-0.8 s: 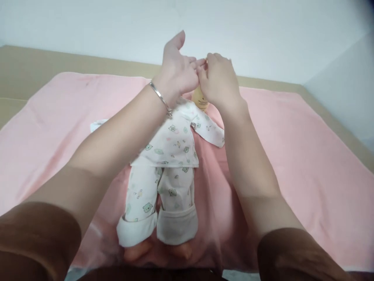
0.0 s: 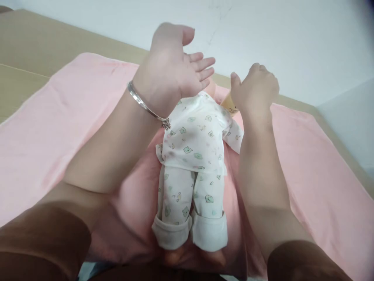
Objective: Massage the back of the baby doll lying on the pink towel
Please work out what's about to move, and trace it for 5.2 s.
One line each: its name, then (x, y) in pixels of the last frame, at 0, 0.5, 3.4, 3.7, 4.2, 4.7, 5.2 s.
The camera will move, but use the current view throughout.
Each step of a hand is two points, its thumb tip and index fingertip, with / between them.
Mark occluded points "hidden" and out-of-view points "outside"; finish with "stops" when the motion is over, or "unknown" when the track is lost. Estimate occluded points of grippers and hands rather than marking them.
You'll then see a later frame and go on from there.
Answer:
left hand: (192, 40)/(202, 59) (173, 17)/(200, 30) (199, 45)/(230, 59) (187, 67)/(195, 69) (185, 103)/(192, 97) (186, 100)/(192, 99) (193, 108)/(192, 102)
right hand: (236, 77)/(250, 76) (233, 84)/(250, 67) (203, 132)/(194, 58) (205, 121)/(194, 104) (202, 119)/(206, 107) (201, 117)/(206, 105) (202, 108)/(209, 104)

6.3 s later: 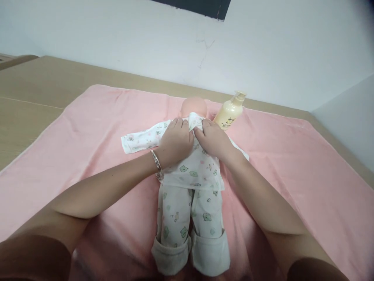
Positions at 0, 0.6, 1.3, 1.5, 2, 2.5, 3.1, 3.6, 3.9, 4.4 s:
left hand: (190, 132)/(189, 136) (191, 131)/(189, 128) (190, 128)/(188, 127) (190, 128)/(188, 127) (190, 128)/(188, 128) (189, 129)/(188, 129) (191, 127)/(187, 131) (191, 125)/(187, 130) (192, 132)/(191, 131) (192, 125)/(187, 129)
right hand: (197, 127)/(199, 127) (197, 126)/(198, 124) (197, 129)/(198, 122) (197, 129)/(198, 122) (197, 130)/(197, 126) (196, 130)/(196, 121) (196, 130)/(199, 134) (196, 131)/(200, 136) (197, 126)/(200, 129) (197, 126)/(198, 130)

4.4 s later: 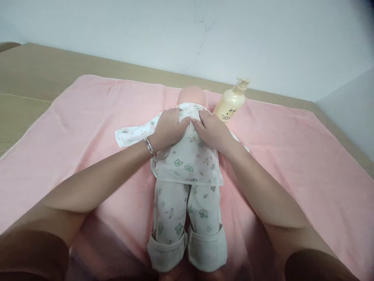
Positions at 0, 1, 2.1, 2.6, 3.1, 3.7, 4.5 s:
left hand: (188, 117)/(184, 122) (190, 125)/(186, 120) (187, 122)/(183, 124) (187, 117)/(184, 123) stops
right hand: (194, 118)/(195, 123) (195, 120)/(197, 115) (196, 117)/(198, 124) (194, 122)/(195, 130) (195, 118)/(194, 121) (196, 118)/(195, 123) (195, 119)/(200, 123)

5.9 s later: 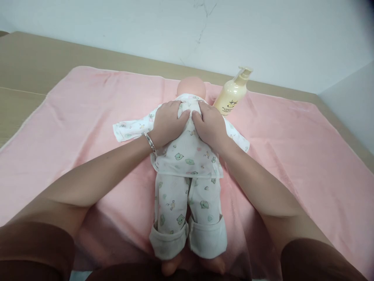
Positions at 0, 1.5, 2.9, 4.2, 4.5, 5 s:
right hand: (195, 112)/(196, 116) (194, 114)/(193, 110) (193, 119)/(197, 105) (194, 113)/(187, 93) (185, 123)/(179, 106) (187, 119)/(183, 106)

